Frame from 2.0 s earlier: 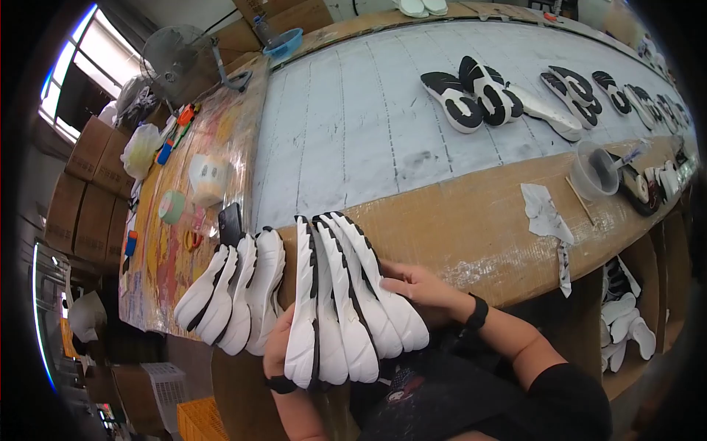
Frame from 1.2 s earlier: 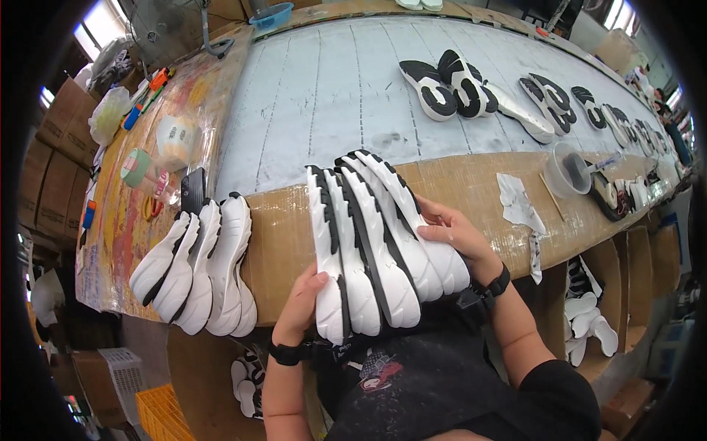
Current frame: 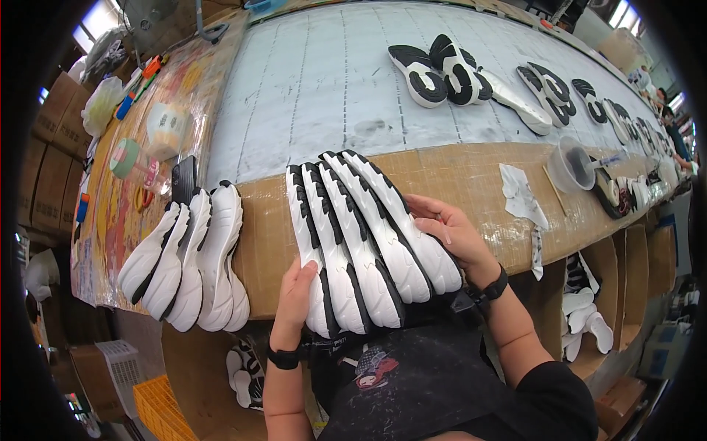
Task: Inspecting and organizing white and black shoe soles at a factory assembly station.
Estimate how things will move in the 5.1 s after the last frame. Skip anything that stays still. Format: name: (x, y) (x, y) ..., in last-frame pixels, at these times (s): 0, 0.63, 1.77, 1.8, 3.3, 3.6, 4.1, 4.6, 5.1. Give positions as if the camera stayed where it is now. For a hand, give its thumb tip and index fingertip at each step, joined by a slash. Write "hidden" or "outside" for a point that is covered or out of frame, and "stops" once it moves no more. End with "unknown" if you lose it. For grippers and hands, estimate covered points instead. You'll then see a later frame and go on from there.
stack of five white and black soles: (362, 243) (363, 243) (379, 233) (379, 234) (248, 360) (201, 390) hidden hidden hidden
white shoe sole with black tread: (419, 75) (419, 75) (419, 75) (419, 75) (419, 75) (419, 75) (358, 73) (344, 165) (347, 195)
left hand: (313, 262)/(323, 247) (311, 260)/(324, 247) (357, 300)/(353, 276) (358, 298)/(349, 271) (280, 376)/(259, 331) (219, 399)/(213, 371) (292, 302)/(291, 277) (283, 194)/(266, 174) (268, 170)/(290, 155)
right hand: (416, 221)/(404, 199) (419, 217)/(407, 203) (452, 232)/(439, 215) (452, 229)/(438, 213) (349, 364)/(311, 352) (305, 381)/(264, 375) (345, 110)/(358, 79) (404, 176)/(391, 154) (409, 231)/(398, 211)

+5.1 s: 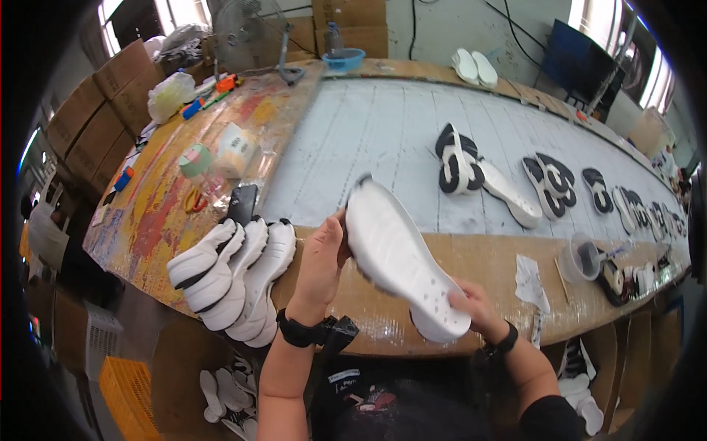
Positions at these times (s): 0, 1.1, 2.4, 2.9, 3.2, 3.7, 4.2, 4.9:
white shoe sole with black tread: (403, 259) (389, 267) (413, 324) stops
white shoe sole with black tread: (451, 159) (446, 154) (415, 245) (391, 241) (396, 235) (436, 315) stops
white shoe sole with black tread: (471, 165) (471, 165) (471, 165) (471, 165) (442, 149) (428, 192) (427, 270) (390, 260)
thin pen with blue tip: hidden hidden hidden (453, 292) (465, 295) (483, 300) (499, 305) (464, 348)
left hand: (345, 220)/(362, 214) (386, 297)/(362, 263) (384, 257)/(363, 226) (369, 267)/(360, 248) (383, 290)/(370, 254) (367, 252)/(353, 227) (337, 192)/(360, 190) (381, 273)/(377, 236)
right hand: (445, 301)/(437, 284) (438, 175)/(455, 162) (442, 288)/(415, 284) (430, 307)/(416, 265) (424, 186)/(437, 160) (478, 214)/(469, 195) (477, 303)/(471, 276) (436, 365)/(433, 320)

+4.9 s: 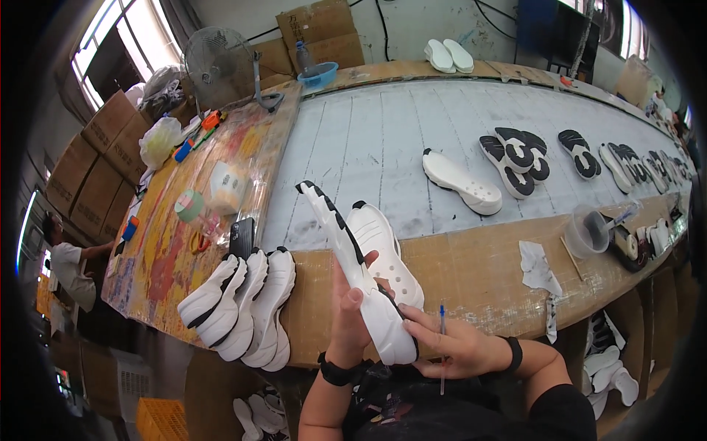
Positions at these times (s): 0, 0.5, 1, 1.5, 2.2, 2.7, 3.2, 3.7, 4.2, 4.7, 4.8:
white shoe sole with black tread: (359, 276) (384, 247) (393, 254) (405, 306) stops
white shoe sole with black tread: (462, 182) (462, 182) (462, 182) (433, 175) (438, 207) (400, 216) (408, 235) (422, 304) stops
white shoe sole with black tread: (516, 149) (516, 149) (516, 149) (516, 149) (516, 149) (516, 149) (502, 143) (489, 145) (438, 248) (421, 163) (431, 178)
thin pen with blue tip: (443, 348) (434, 272) (461, 209) hidden hidden (464, 321) (496, 306) (522, 291) (542, 279) (509, 274) (500, 272)
left hand: (352, 289)/(355, 252) (398, 302)/(343, 252) (375, 278)/(352, 251) (368, 264)/(355, 239) (416, 228)/(393, 188) (373, 245)/(359, 214) (372, 266)/(367, 273) (365, 238)/(358, 212) (308, 152)/(362, 166) (403, 222)/(368, 176) (387, 227)/(343, 180)
right hand: (421, 365)/(404, 325) (408, 273)/(396, 238) (443, 208)/(447, 198) (469, 199)/(459, 189) (485, 252)/(463, 239) (427, 337)/(428, 284) (468, 173)/(478, 154) (526, 162)/(516, 160) (514, 293)/(511, 251) (479, 242)/(457, 211) (461, 297)/(462, 218)

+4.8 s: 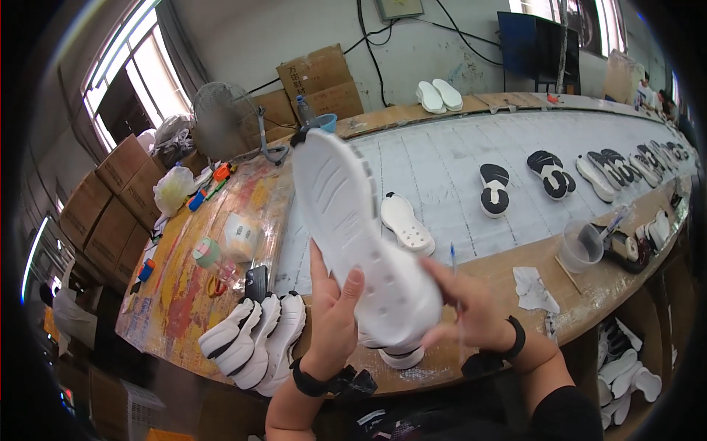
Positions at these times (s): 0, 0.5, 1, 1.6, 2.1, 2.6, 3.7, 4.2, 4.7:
white shoe sole with black tread: (403, 362) (403, 362) (403, 362) (403, 362) (403, 362) (403, 362) (403, 362) (410, 345) (459, 310)
white shoe sole with black tread: (402, 352) (402, 352) (402, 352) (402, 352) (402, 352) (402, 352) (402, 352) (394, 338) (437, 314)
white shoe sole with black tread: (390, 333) (390, 333) (390, 333) (390, 333) (390, 333) (390, 333) (390, 333) (379, 334) (414, 334)
white shoe sole with black tread: (370, 337) (370, 337) (370, 337) (370, 337) (370, 337) (370, 337) (370, 337) (359, 330) (388, 338)
white shoe sole with black tread: (362, 240) (367, 279) (373, 283) (373, 283) (373, 283) (373, 283) (373, 283) (338, 322) (365, 339)
white shoe sole with black tread: (407, 225) (400, 226) (396, 206) (395, 220) (335, 215) (329, 266) (348, 248) (318, 304) (338, 343)
thin pen with blue tip: (456, 298) hidden hidden hidden (442, 274) (421, 296) hidden hidden hidden
left hand: (361, 270)/(331, 236) (351, 282)/(356, 268) (347, 257)/(343, 250) (318, 185)/(329, 162) (333, 243)/(335, 219) (311, 266)/(309, 245) (330, 235)/(328, 224) (315, 313)/(325, 300) (338, 357)/(350, 342)
right hand: (424, 320)/(422, 258) (411, 236)/(413, 223) (432, 221)/(426, 216) (466, 255)/(452, 231) (410, 296)/(414, 236) (401, 352)/(376, 296) (426, 284)/(415, 274) (386, 309)/(385, 294) (428, 303)/(426, 304)

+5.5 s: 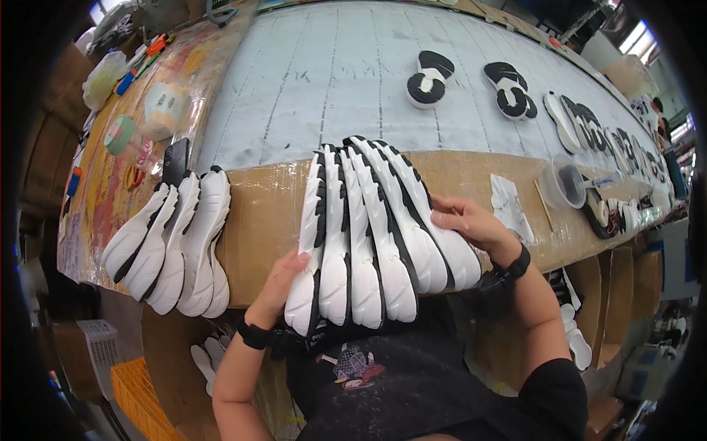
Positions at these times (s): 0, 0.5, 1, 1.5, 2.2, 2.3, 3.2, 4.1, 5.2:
white shoe sole with black tread: (440, 220) (436, 218) (435, 219) (428, 177) (430, 199) (432, 199) (439, 177) (552, 222) (150, 355)
white shoe sole with black tread: (412, 229) (412, 227) (411, 230) (401, 181) (408, 209) (410, 210) (403, 187) (536, 229) (164, 383)
white shoe sole with black tread: (387, 248) (389, 245) (390, 250) (375, 196) (386, 218) (388, 219) (369, 192) (509, 237) (173, 404)
white shoe sole with black tread: (361, 245) (364, 246) (367, 253) (348, 204) (367, 231) (369, 232) (330, 209) (473, 256) (180, 419)
white shoe sole with black tread: (334, 243) (339, 245) (339, 256) (332, 215) (350, 245) (355, 247) (308, 243) (424, 289) outside
white shoe sole with black tread: (306, 248) (304, 246) (309, 251) (301, 226) (324, 262) (326, 263) (263, 246) (359, 289) (202, 423)
left hand: (307, 254)/(322, 242) (302, 248)/(318, 239) (314, 253)/(324, 232) (312, 282)/(305, 200) (332, 280)/(302, 232) (332, 278)/(290, 231) (317, 274)/(291, 235) (398, 314)/(361, 248) (219, 403)/(207, 364)
right hand: (432, 215)/(418, 197) (439, 205)/(419, 200) (436, 215)/(420, 198) (445, 175)/(422, 147) (452, 208)/(439, 186) (453, 208)/(439, 186) (444, 244)/(437, 195) (471, 263)/(461, 241) (243, 400)/(196, 401)

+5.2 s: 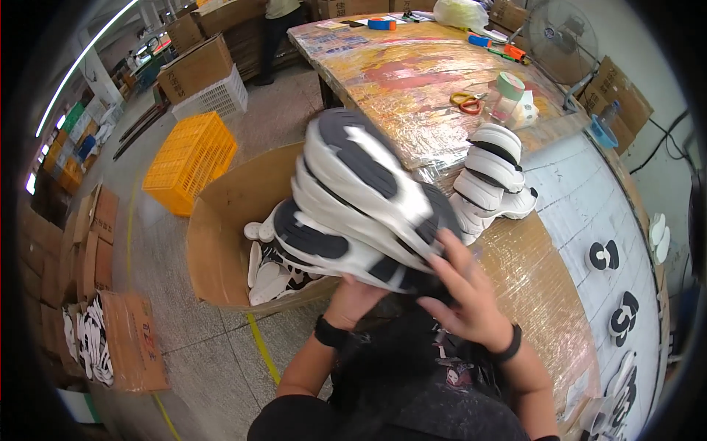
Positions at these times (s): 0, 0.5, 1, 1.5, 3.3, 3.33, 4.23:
white shoe sole with black tread: (603, 256) (603, 256) (603, 256) (590, 244) (537, 269) (536, 266) (532, 274)
white shoe sole with black tread: (622, 320) (622, 320) (622, 320) (622, 320) (622, 320) (622, 320) (596, 282)
thin pen with blue tip: hidden (475, 312) hidden hidden (563, 328) (563, 326) hidden
left hand: (358, 269)/(383, 240) (410, 254)/(415, 253) (519, 290)/(523, 289) (515, 292)/(519, 290) (553, 262)/(549, 263) (549, 262)/(545, 263) (556, 264)/(560, 252)
right hand: (430, 301)/(437, 256) (451, 319)/(450, 292) (572, 251)/(574, 248) (573, 241)/(593, 232) (543, 329)/(573, 294) (544, 327)/(572, 292) (611, 311)/(615, 300)

